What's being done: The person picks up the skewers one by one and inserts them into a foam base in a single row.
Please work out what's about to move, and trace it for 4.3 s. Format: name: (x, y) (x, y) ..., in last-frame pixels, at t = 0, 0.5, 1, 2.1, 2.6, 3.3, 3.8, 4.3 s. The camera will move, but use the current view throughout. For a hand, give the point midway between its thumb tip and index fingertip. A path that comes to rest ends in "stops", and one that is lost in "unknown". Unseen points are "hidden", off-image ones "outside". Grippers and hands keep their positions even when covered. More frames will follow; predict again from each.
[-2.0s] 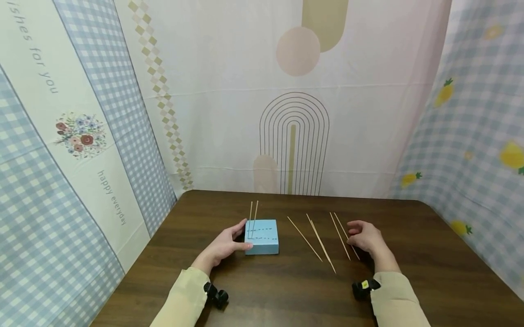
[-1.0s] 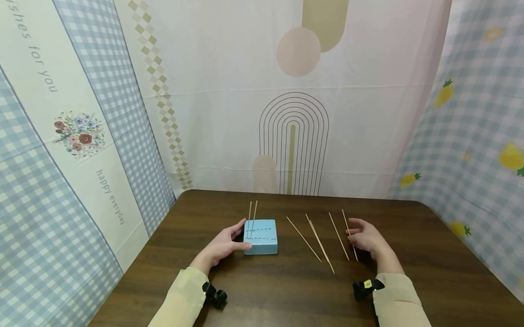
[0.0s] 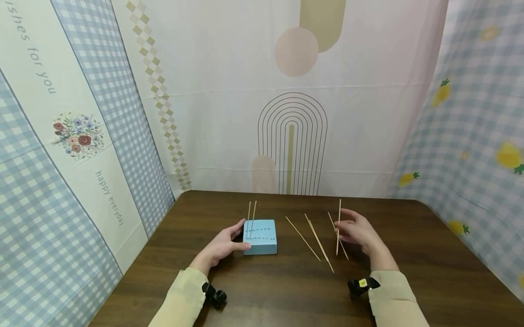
thin wooden skewer: (338, 227) (307, 225) (280, 204) (260, 213) (260, 214) (258, 219) stops
right hand: (340, 217) (308, 219) (279, 207) (260, 211) (261, 213) (258, 220) stops

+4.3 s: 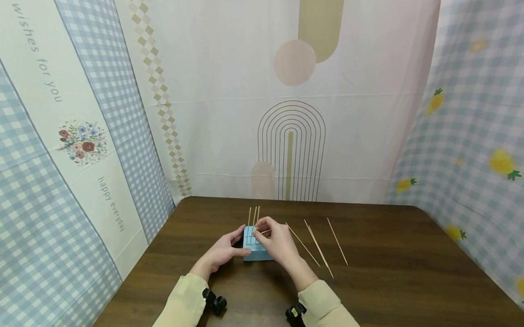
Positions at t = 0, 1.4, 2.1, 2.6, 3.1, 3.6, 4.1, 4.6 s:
right hand: (257, 230) (259, 228) (293, 225) (319, 223) (330, 227) (338, 230) (341, 236) (338, 239)

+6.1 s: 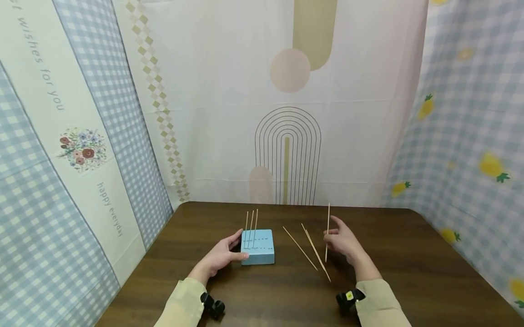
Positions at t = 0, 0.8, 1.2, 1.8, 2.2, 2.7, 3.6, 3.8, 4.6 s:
thin wooden skewer: (327, 233) (319, 225) (317, 226) (315, 222) (309, 224) (300, 223) (287, 217) (284, 217) (269, 219)
right hand: (330, 226) (319, 219) (322, 216) (318, 215) (312, 218) (303, 216) (287, 216) (284, 215) (269, 217)

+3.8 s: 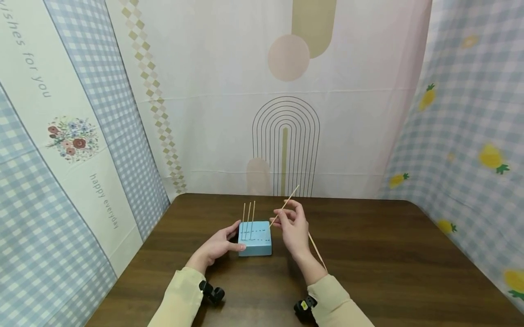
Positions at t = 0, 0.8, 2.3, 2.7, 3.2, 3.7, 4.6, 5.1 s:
thin wooden skewer: (283, 208) (268, 211) (261, 215) (259, 218) stops
right hand: (282, 206) (268, 208) (260, 214) (258, 218) (258, 223) (257, 223) (267, 223) (293, 227)

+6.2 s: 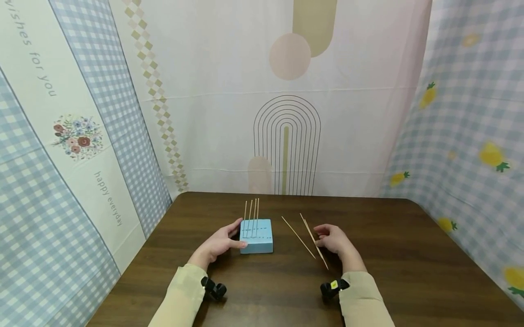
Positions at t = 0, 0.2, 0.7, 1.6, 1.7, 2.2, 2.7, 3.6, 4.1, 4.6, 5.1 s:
thin wooden skewer: (316, 243) (317, 244) (318, 244) (319, 243) (319, 243) (320, 242) (315, 235) (281, 210) (267, 216) stops
right hand: (316, 236) (317, 237) (318, 236) (319, 236) (319, 236) (320, 234) (316, 221) (282, 205) (270, 209) (264, 212) (263, 210)

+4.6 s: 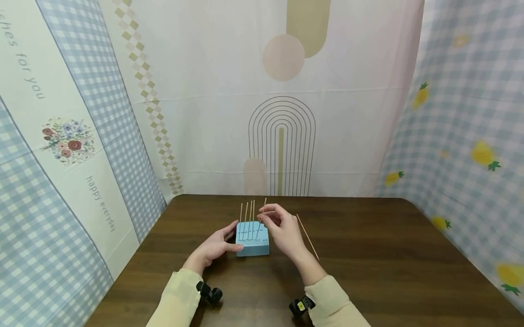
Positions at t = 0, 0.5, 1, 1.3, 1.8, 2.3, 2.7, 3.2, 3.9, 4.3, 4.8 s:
right hand: (261, 213) (261, 211) (259, 214) (258, 216) (259, 218) (259, 218) (260, 219) (269, 219) (298, 226) (308, 227) (309, 232)

